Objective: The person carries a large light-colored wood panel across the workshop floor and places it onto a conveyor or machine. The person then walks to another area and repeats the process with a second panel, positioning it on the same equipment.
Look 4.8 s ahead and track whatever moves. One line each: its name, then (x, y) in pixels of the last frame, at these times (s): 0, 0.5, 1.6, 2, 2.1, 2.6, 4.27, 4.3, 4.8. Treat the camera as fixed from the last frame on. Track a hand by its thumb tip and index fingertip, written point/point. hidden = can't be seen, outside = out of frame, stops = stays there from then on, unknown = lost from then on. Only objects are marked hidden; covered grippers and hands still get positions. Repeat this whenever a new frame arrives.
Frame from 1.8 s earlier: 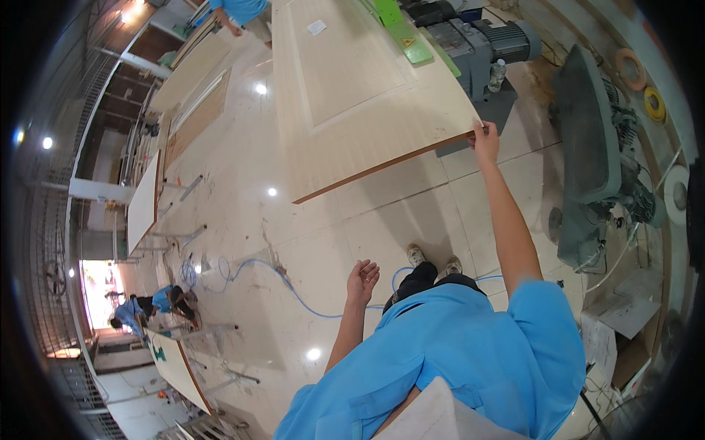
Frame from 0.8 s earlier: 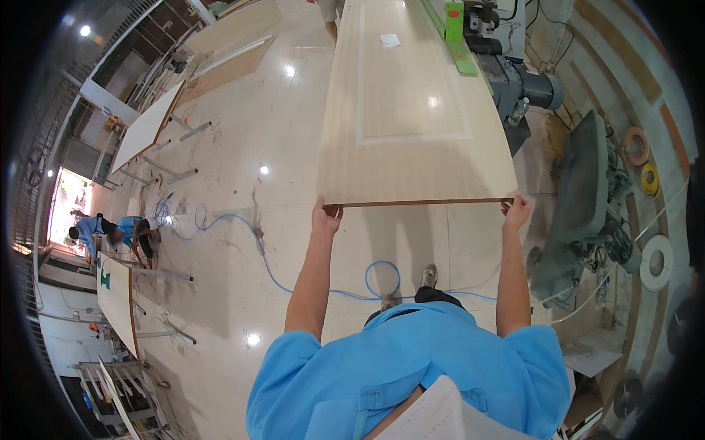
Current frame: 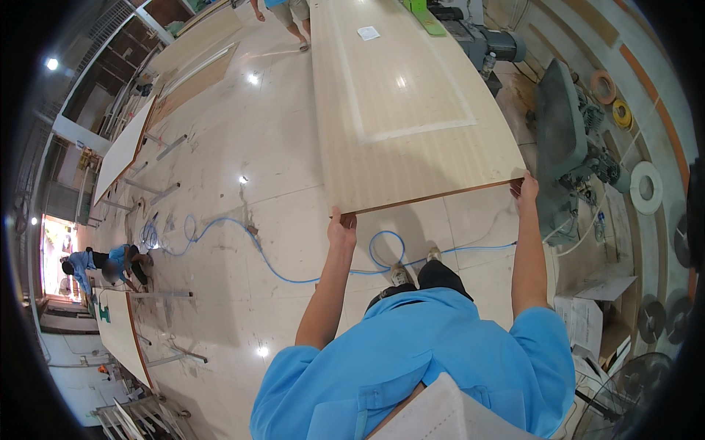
large light wood door panel: (394, 77) (403, 89) (424, 146) (432, 179) (434, 187) (451, 248) (466, 407) (471, 406) (472, 394)
left hand: (333, 206)/(341, 205) (353, 232)/(364, 231) (360, 297)/(369, 298) (363, 316)/(372, 316) (363, 322)/(374, 321) (358, 349)/(372, 346) (369, 439)/(380, 439) outside outside
right hand: (525, 170)/(522, 173) (533, 193)/(521, 201) (543, 258)/(530, 266) (546, 277)/(532, 282) (546, 284)/(533, 288) (544, 313)/(532, 307) (527, 416)/(516, 414) stops

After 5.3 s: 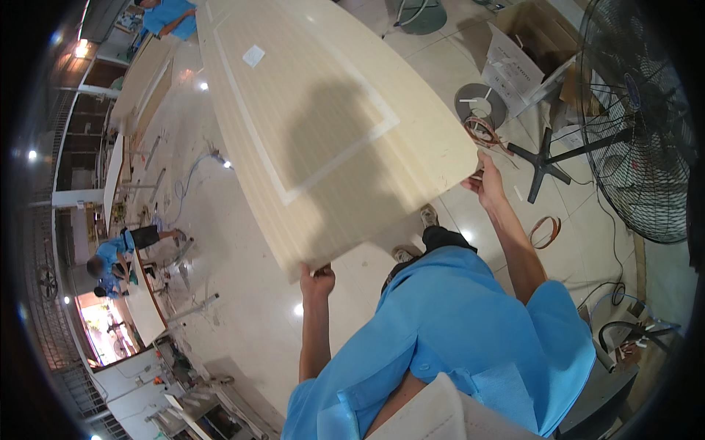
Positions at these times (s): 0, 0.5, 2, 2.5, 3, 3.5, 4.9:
large light wood door panel: (297, 97) (304, 112) (200, 121) (176, 113) (170, 90) (167, 68) (169, 14)
left hand: (300, 262)/(316, 258) (336, 294)/(350, 288) (301, 207)/(303, 204) (232, 182)/(230, 180) (200, 134)/(197, 132) (149, 119)/(153, 111) (157, 47)/(161, 48)
right hand: (483, 153)/(473, 156) (515, 188)/(504, 190) (250, 206)/(259, 197) (182, 185)/(185, 170) (237, 126)/(232, 139) (225, 76)/(229, 86) (196, 14)/(198, 19)

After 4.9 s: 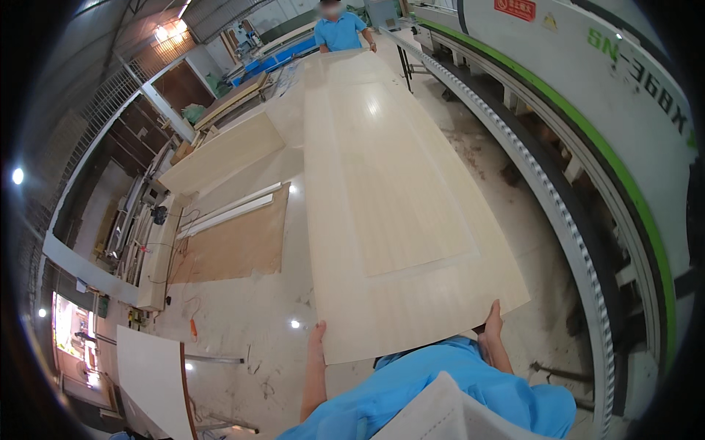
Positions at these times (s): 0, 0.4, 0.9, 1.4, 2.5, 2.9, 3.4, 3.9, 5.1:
large light wood door panel: (386, 176) (365, 115) (365, 79) (364, 57) (364, 34) (367, 28) (377, 23) stops
left hand: (323, 323)/(333, 320) (321, 220)/(332, 221) (319, 139)/(326, 144) (328, 102)/(335, 104) (339, 58)/(345, 60) (343, 48)/(349, 51) (361, 41)/(363, 47) (368, 38)/(369, 42) (370, 33)/(371, 32)
right hand: (498, 301)/(484, 305) (469, 201)/(460, 210) (434, 123)/(430, 132) (414, 82)/(413, 90) (394, 39)/(395, 45) (394, 32)/(394, 37) (406, 31)/(406, 35) (403, 29)/(405, 32) (375, 33)/(375, 34)

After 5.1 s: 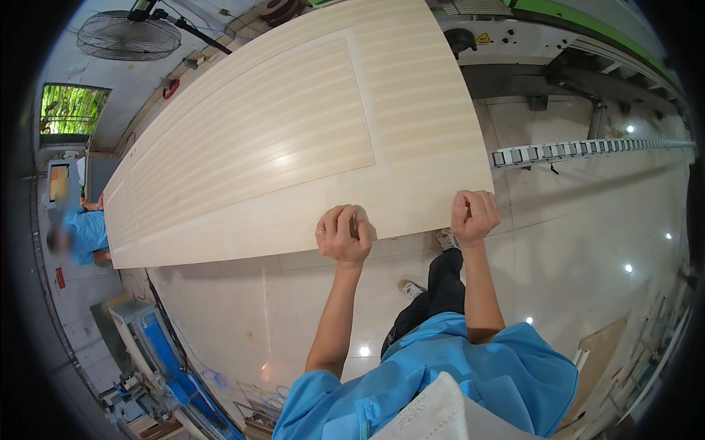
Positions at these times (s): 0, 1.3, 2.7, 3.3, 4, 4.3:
large light wood door panel: (275, 137) (284, 131) (312, 118) (286, 126) (286, 15) (286, 15)
left hand: (357, 218)/(356, 210) (371, 216)/(369, 208) (547, 183)/(538, 165) (423, 387)/(420, 387) (501, 346)/(498, 341) (479, 364)/(479, 364)
right hand: (460, 196)/(462, 198) (483, 190)/(484, 195) (590, 129)/(588, 126) (594, 121)/(592, 116) (560, 277)/(559, 278) (569, 283)/(566, 281)

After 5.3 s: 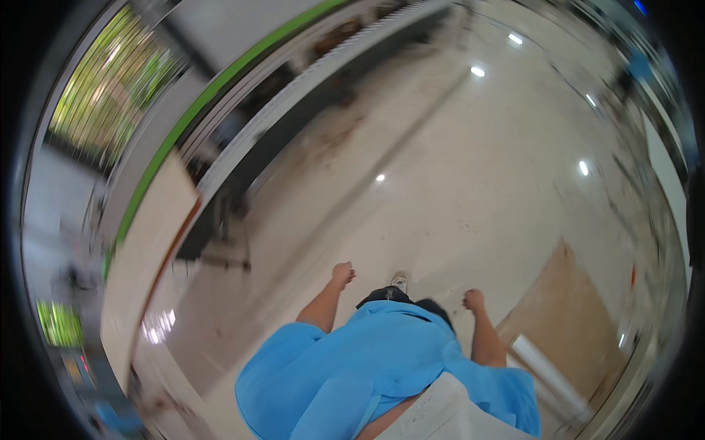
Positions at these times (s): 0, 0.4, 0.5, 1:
left hand: (352, 264)/(353, 268) (453, 197)/(449, 201) (450, 193)/(445, 197) (447, 165)/(446, 166)
right hand: (463, 298)/(463, 299) (485, 331)/(484, 332) (481, 317)/(479, 319) (544, 174)/(542, 175)

